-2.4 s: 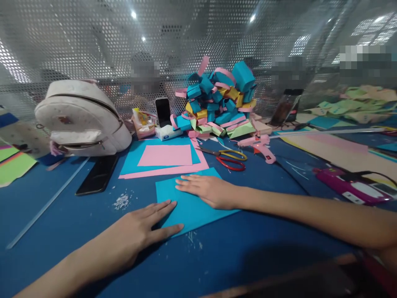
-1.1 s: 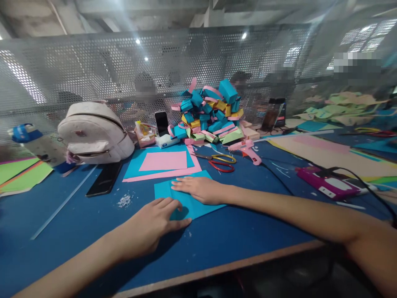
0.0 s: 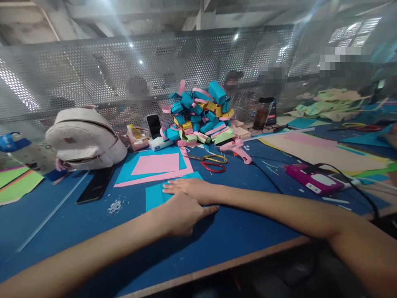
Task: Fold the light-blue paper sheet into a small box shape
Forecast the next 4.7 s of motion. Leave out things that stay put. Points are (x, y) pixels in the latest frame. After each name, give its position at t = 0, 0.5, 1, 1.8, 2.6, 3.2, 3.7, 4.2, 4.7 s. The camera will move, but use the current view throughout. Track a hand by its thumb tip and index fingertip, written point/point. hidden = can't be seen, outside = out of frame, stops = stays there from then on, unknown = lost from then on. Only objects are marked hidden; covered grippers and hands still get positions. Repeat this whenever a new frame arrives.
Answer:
light-blue creased paper sheet: (178, 196) (177, 197) (177, 202) (184, 207) (172, 194) (172, 193) (172, 192) (171, 192) (169, 198)
left hand: (190, 220)/(219, 206) (192, 221)/(218, 206) (129, 251)/(163, 229) (142, 216)/(147, 228) (142, 178)/(124, 189) (143, 178)/(135, 189) (148, 176)/(150, 170) (145, 174)/(146, 170) (140, 178)/(120, 194)
right hand: (177, 197)/(160, 195) (180, 196)/(160, 194) (181, 195)/(163, 192) (180, 193)/(182, 183) (175, 174)/(175, 166) (176, 174)/(175, 167) (173, 175)/(173, 171) (147, 175)/(149, 173) (148, 177)/(145, 169)

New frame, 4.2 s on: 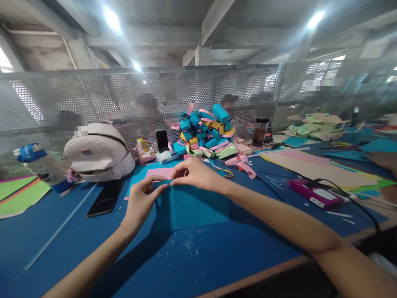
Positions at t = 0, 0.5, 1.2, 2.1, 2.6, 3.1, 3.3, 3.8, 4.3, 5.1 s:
light-blue creased paper sheet: (192, 202) (191, 207) (192, 205) (167, 182) (169, 180) (173, 187) (172, 192) (158, 172) (163, 176) (163, 178)
left hand: (168, 184)/(166, 180) (164, 187)/(144, 203) (166, 190)/(162, 200) (153, 190)/(163, 187) (155, 186)/(158, 182) (153, 184)/(153, 180) (155, 185)/(154, 181) (156, 194)/(169, 194) (161, 196)/(170, 194) (161, 194)/(171, 192)

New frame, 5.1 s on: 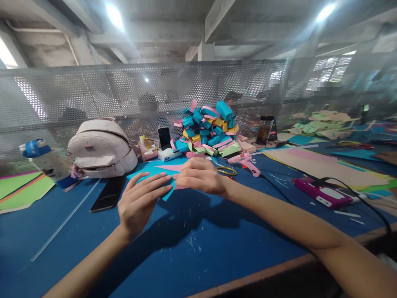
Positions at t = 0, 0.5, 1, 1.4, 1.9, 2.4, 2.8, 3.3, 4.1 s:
light-blue creased paper sheet: (166, 174) (168, 186) (187, 199) (194, 195) (187, 201) (186, 197) (192, 210) (188, 212) (173, 188)
left hand: (164, 189)/(174, 188) (155, 183)/(167, 182) (175, 187)/(177, 187) (160, 176)/(163, 188) (162, 182)/(158, 196) (168, 185)/(159, 199) (176, 192)/(164, 205) (174, 193)/(160, 204) (159, 182)/(159, 177)
right hand: (180, 182)/(177, 185) (170, 204)/(166, 198) (183, 178)/(178, 172) (194, 172)/(191, 166) (187, 176)/(185, 172) (193, 168)/(202, 173) (197, 171)/(206, 177) (197, 171)/(197, 174) (200, 178)/(188, 175)

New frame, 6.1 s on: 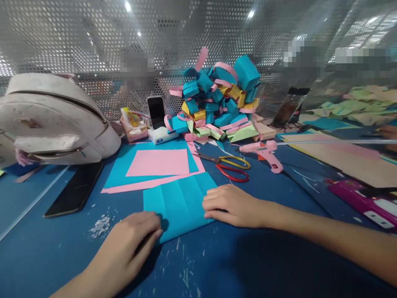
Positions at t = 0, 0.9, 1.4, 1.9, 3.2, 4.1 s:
right hand: (205, 215)/(217, 218) (210, 215)/(214, 220) (210, 215)/(214, 220) (208, 218)/(216, 220) (190, 222)/(198, 225) (228, 199)/(233, 204)

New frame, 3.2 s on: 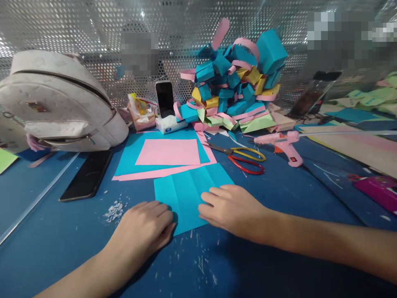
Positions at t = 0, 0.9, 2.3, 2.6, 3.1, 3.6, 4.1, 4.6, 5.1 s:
light-blue creased paper sheet: (194, 197) (198, 194) (198, 193) (201, 195) (200, 198) (202, 198) (205, 194) (216, 245) (210, 246)
left hand: (170, 219)/(165, 230) (171, 217)/(164, 230) (177, 223)/(210, 221) (181, 232)/(202, 223) (151, 246)/(183, 234) (161, 249)/(188, 229) (201, 217)/(194, 224) (177, 255)/(172, 265) (172, 256)/(172, 266)
right hand: (202, 211)/(211, 214) (242, 190)/(247, 195) (219, 209)/(219, 206) (232, 225)/(217, 223) (272, 214)/(246, 207) (255, 221)/(241, 212) (209, 222)/(213, 215) (273, 242)/(274, 244) (354, 236)/(319, 226)

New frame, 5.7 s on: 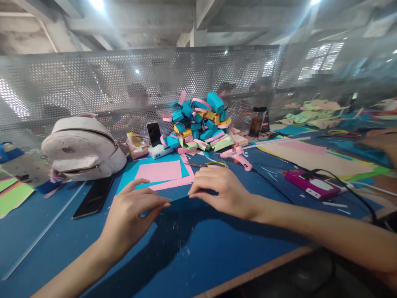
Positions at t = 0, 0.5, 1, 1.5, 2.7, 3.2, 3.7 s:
light-blue creased paper sheet: (179, 204) (179, 218) (169, 179) (179, 202) (180, 203) (180, 197) (180, 197)
left hand: (167, 201)/(170, 205) (138, 222)/(145, 225) (124, 202)/(138, 195) (153, 240)/(163, 230) unknown
right hand: (189, 194)/(194, 197) (204, 199)/(210, 203) (208, 170)/(208, 172) (214, 209)/(211, 207) (233, 216)/(222, 211) (213, 204)/(220, 207) (186, 227)/(179, 221)

